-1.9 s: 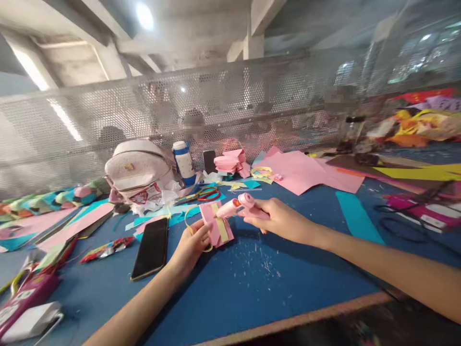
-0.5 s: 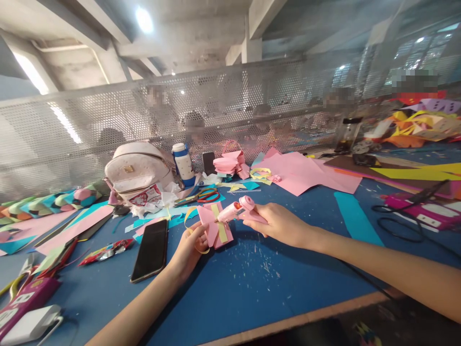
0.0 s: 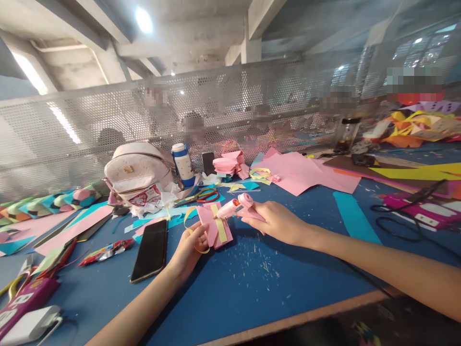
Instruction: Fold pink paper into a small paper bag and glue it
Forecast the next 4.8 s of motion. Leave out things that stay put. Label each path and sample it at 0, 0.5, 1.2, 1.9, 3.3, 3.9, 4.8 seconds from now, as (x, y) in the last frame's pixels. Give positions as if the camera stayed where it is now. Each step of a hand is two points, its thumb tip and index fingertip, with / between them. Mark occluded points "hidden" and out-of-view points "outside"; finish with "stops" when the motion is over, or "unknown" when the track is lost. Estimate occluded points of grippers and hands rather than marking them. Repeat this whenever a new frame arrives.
pink hot glue gun: (240, 206) (242, 211) (239, 204) (237, 198) (276, 185) (280, 194) (280, 194)
right hand: (242, 217)/(252, 222) (246, 222)/(256, 228) (242, 216)/(255, 221) (238, 211)/(249, 215) (272, 194)/(271, 192) (290, 199)/(303, 205) (225, 217)/(227, 213)

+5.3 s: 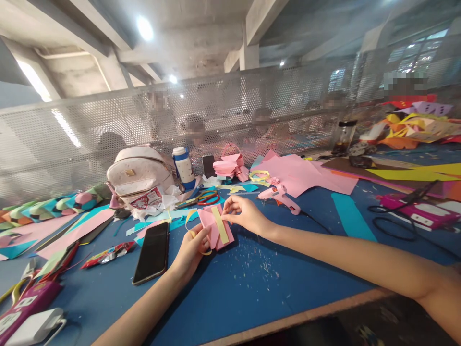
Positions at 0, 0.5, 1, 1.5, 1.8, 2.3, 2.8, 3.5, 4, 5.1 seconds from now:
left hand: (214, 225)/(216, 226) (214, 225)/(216, 228) (214, 225)/(216, 229) (215, 226)/(218, 229) (216, 227)/(221, 226) (217, 229)/(221, 222) (219, 230)/(211, 210) (211, 222)/(206, 206) stops

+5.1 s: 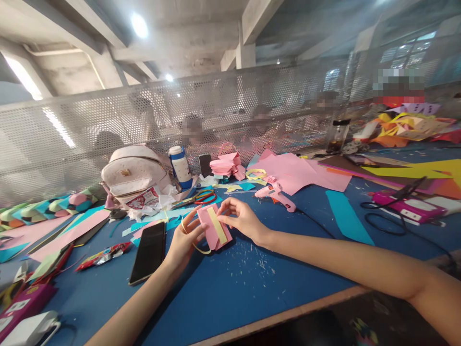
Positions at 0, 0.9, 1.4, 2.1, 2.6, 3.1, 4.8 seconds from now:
left hand: (208, 222)/(202, 206) (209, 224)/(204, 210) (210, 225)/(204, 210) (209, 215)/(212, 214) (213, 217)/(218, 217) (212, 217)/(215, 214) (214, 215)/(214, 215)
right hand: (218, 218)/(222, 213) (216, 225)/(220, 211) (214, 223)/(217, 206) (221, 212)/(216, 196) (232, 244)/(216, 226) (236, 250)/(217, 231) unknown

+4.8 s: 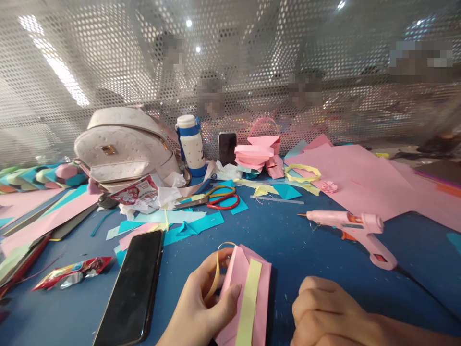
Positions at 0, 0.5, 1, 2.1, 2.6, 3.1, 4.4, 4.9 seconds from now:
left hand: (246, 281)/(240, 254) (243, 279)/(237, 254) (242, 282)/(238, 254) (234, 285)/(233, 244) (236, 286)/(234, 244) (236, 286)/(230, 240) unknown

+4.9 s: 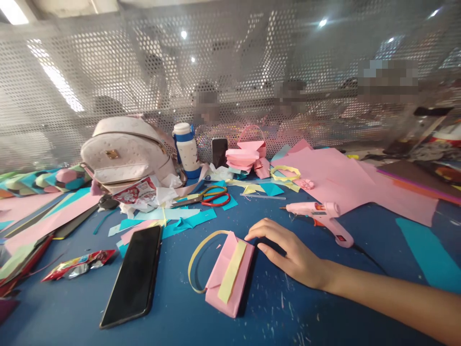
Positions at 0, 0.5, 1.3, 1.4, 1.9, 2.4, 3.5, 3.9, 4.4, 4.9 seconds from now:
pink paper bag with yellow stripe and handle: (230, 274) (230, 274) (235, 248) (235, 248) (236, 257) (233, 261) (232, 266) stops
right hand: (261, 246)/(248, 243) (253, 256)/(240, 228) (256, 231)/(250, 221) (257, 231)/(251, 221) (254, 237)/(250, 231) (254, 240)/(250, 233) (227, 247)/(229, 247) (228, 245)/(229, 249) (235, 249)/(236, 249) (244, 250)/(245, 251)

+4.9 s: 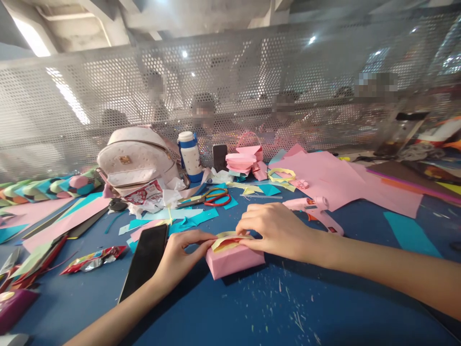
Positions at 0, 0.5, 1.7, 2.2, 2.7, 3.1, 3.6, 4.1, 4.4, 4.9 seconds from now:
pink paper bag with yellow stripe and handle: (235, 256) (236, 257) (237, 260) (239, 273) (239, 271) (239, 273) (231, 234) (204, 241) (204, 244) (220, 260)
left hand: (213, 241)/(220, 242) (214, 242)/(221, 243) (215, 244)/(222, 245) (208, 250)/(227, 256) (193, 241)/(215, 236) (199, 243)/(208, 227) (208, 262)/(207, 218) (204, 242)/(209, 230) (202, 236)/(208, 233) (214, 251)/(221, 229)
right hand: (243, 238)/(244, 239) (242, 233)/(241, 239) (230, 245)/(233, 244) (245, 244)/(236, 225) (243, 245)/(232, 225) (236, 239)/(227, 225) (217, 213)/(205, 200) (215, 207)/(205, 190) (217, 212)/(210, 196) (227, 259)/(218, 224)

